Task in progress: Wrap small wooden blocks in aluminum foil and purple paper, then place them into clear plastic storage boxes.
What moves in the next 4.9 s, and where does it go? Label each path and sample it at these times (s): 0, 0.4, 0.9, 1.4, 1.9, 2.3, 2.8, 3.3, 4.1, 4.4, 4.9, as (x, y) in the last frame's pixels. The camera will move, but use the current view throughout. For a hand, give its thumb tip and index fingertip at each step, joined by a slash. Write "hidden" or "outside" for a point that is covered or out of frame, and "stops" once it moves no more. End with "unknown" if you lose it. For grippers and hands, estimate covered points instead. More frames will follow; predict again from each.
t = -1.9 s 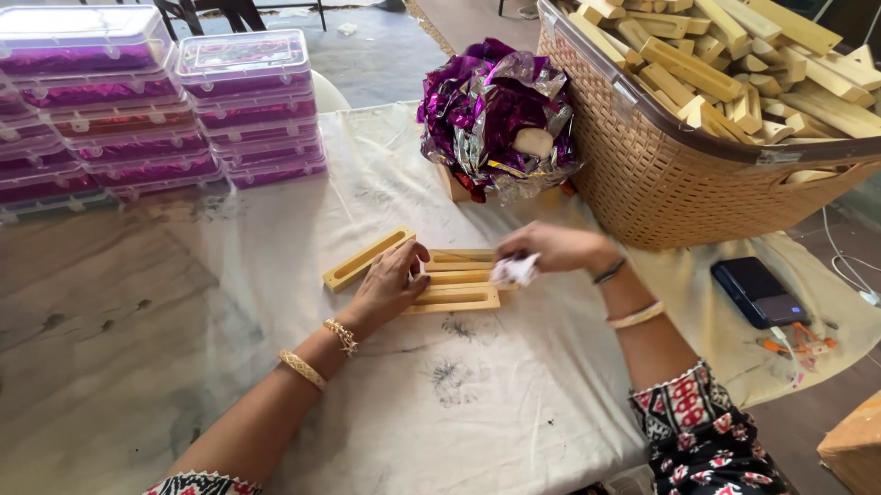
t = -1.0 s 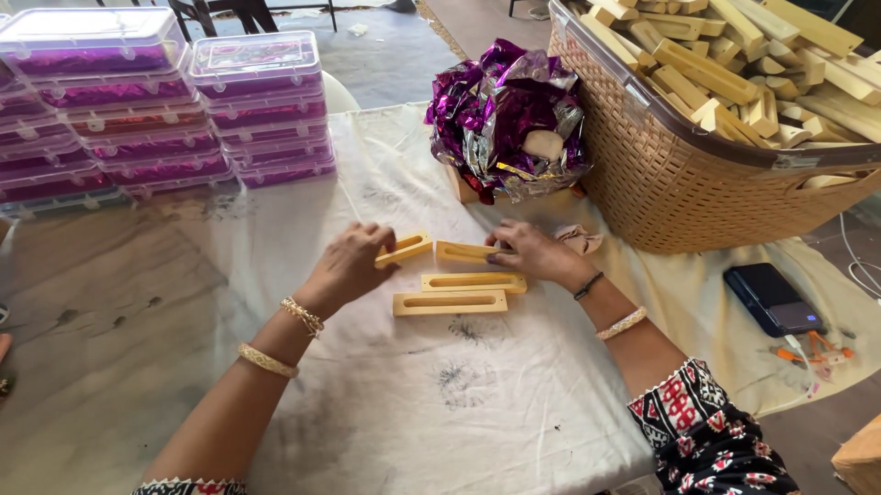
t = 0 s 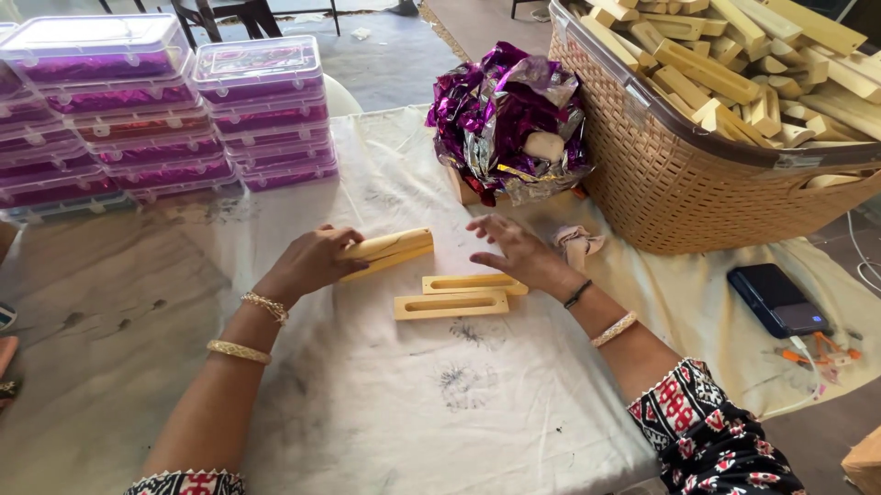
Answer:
grooved wooden block: (474, 285) (474, 285) (474, 285) (464, 279) (468, 287) (469, 272) (473, 275) (477, 273) (476, 229) (472, 236) (480, 240)
grooved wooden block: (452, 305) (452, 305) (451, 303) (449, 294) (464, 279) (468, 264) (472, 268) (477, 264) (477, 221) (473, 227) (483, 232)
left hand: (368, 261)/(363, 238) (369, 272)/(360, 251) (370, 273)/(359, 253) (423, 299)/(413, 281) (429, 272)/(420, 265) (436, 279)/(433, 258) (441, 279)/(446, 255) (441, 272)/(447, 242) (398, 260)/(379, 219) (397, 266)/(384, 224) (389, 262)/(366, 217)
right hand: (470, 259)/(471, 227) (478, 274)/(479, 256) (475, 310)/(474, 283) (471, 301)/(478, 291) (482, 281)/(478, 261) (494, 284)/(479, 255) (496, 288)/(497, 262) (506, 285)/(511, 260) (495, 250)/(509, 231) (489, 253)/(503, 227) (547, 151)/(555, 142)

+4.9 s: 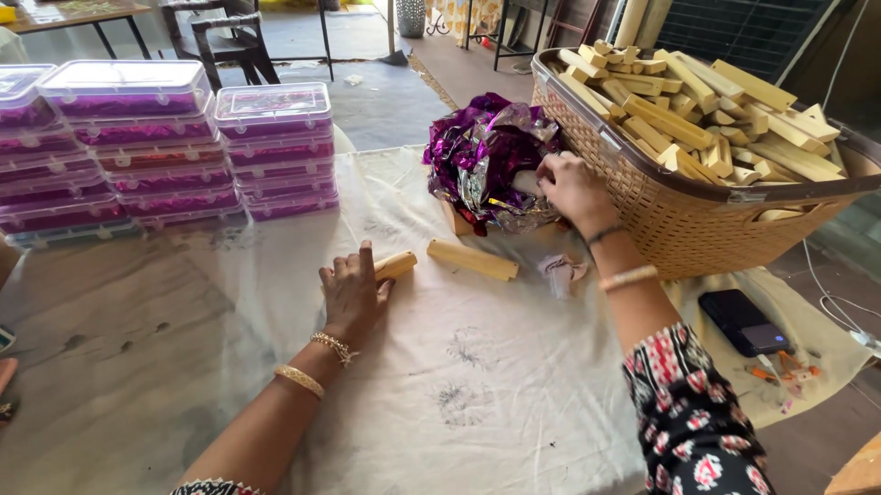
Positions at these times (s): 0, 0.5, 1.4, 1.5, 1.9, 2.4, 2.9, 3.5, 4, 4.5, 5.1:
purple and silver foil sheet: hidden hidden hidden hidden hidden (505, 140) (502, 145) (503, 152) (453, 177) (410, 310) (388, 337)
left hand: (387, 285)/(366, 242) (394, 280)/(381, 244) (493, 142)/(495, 140) (489, 141)/(492, 136) (498, 152)/(497, 139) (485, 142)/(484, 138) (486, 146)/(484, 134) (476, 145)/(471, 142) (424, 135)/(422, 137) (392, 243)/(398, 244) (357, 265)/(353, 279)
right hand: (534, 183)/(540, 175) (523, 147)/(530, 141) (517, 161)/(530, 144) (513, 164)/(528, 145) (504, 176)/(520, 154) (510, 173)/(523, 161) (515, 169)/(528, 158) (520, 165)/(535, 154) (503, 165)/(521, 153) (461, 134)/(457, 137) (406, 267)/(392, 252)

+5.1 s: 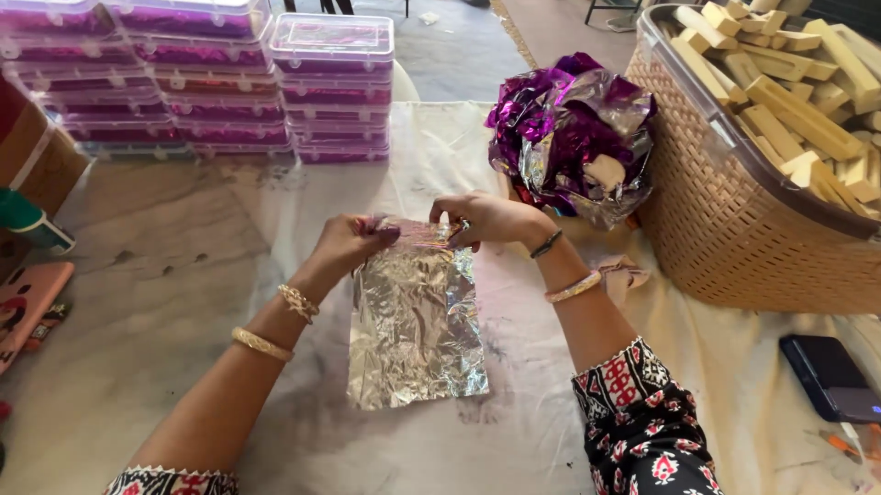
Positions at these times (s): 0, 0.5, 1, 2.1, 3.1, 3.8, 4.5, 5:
grooved wooden block: (419, 245) (419, 245) (419, 245) (406, 249) (414, 305) (413, 290) (406, 281) (416, 284)
grooved wooden block with dark streak: (418, 237) (418, 237) (418, 237) (404, 240) (412, 291) (411, 278) (406, 268) (415, 271)
purple and silver foil sheet: (416, 316) (422, 319) (428, 328) (436, 336) (432, 322) (425, 306) (412, 295) (414, 302)
left hand: (395, 234)/(389, 248) (456, 295)/(451, 281) (469, 335)/(473, 298) (472, 337)/(484, 298) (377, 210)/(420, 222) (397, 226)/(389, 226) (373, 219)/(370, 216) (380, 278)/(388, 223)
right hand: (447, 246)/(434, 227) (444, 247)/(431, 226) (434, 245)/(416, 217) (429, 250)/(421, 226) (449, 302)/(436, 273) (448, 288)/(438, 260) (436, 279)/(428, 250) (457, 285)/(452, 248)

